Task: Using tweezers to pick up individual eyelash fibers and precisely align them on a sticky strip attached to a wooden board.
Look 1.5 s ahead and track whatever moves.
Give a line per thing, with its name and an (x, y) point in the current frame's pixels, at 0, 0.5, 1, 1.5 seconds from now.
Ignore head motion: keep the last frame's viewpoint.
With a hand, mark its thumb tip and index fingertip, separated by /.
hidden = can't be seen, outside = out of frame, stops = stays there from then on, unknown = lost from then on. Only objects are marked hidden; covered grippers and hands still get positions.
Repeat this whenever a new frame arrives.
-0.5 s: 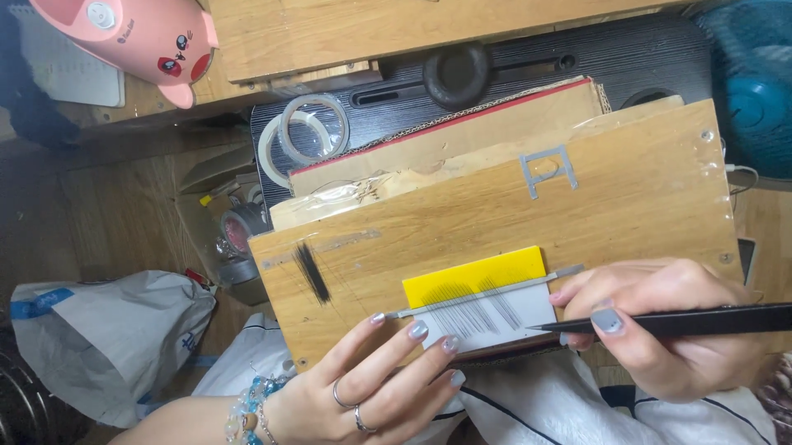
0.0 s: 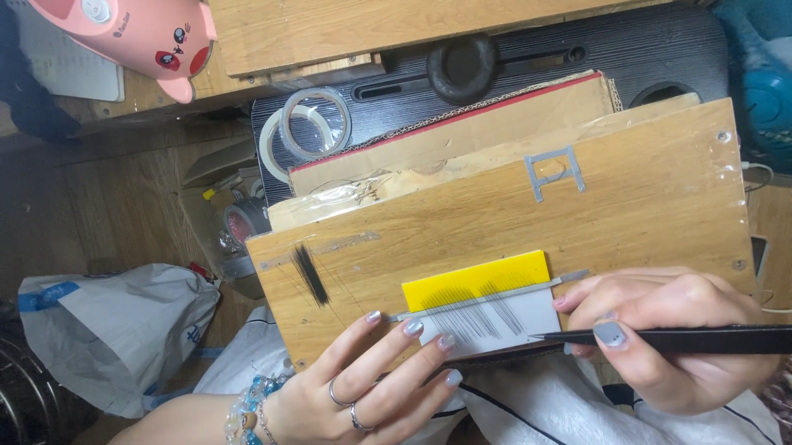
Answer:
left hand: (431, 400)/(451, 381) (440, 394)/(456, 382) (463, 386)/(468, 378) (481, 409)/(452, 377)

